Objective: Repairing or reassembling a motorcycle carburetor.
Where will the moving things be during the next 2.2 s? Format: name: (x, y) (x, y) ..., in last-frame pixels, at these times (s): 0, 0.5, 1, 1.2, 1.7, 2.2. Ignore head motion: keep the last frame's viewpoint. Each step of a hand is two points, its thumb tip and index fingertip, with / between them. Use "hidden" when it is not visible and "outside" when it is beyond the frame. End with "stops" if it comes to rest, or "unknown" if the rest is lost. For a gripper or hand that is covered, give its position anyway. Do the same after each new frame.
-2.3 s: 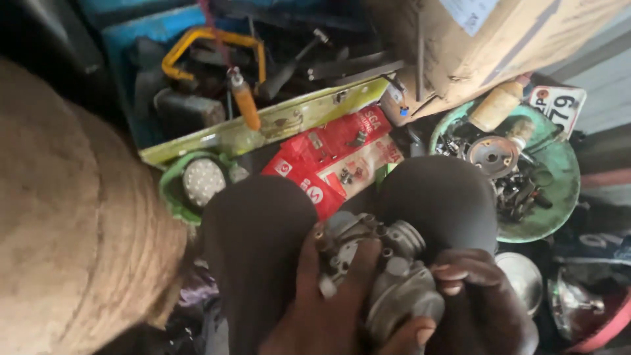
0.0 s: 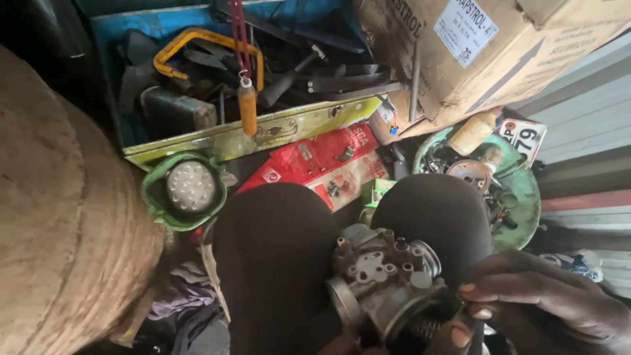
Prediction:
metal motorcycle carburetor: hidden (386, 279) (382, 268) (383, 262) (378, 261) (377, 262)
right hand: (480, 310)/(469, 292) (462, 292)/(465, 279) (468, 292)/(453, 269) (480, 296)/(452, 265) (470, 290)/(449, 259) (491, 279)/(452, 253)

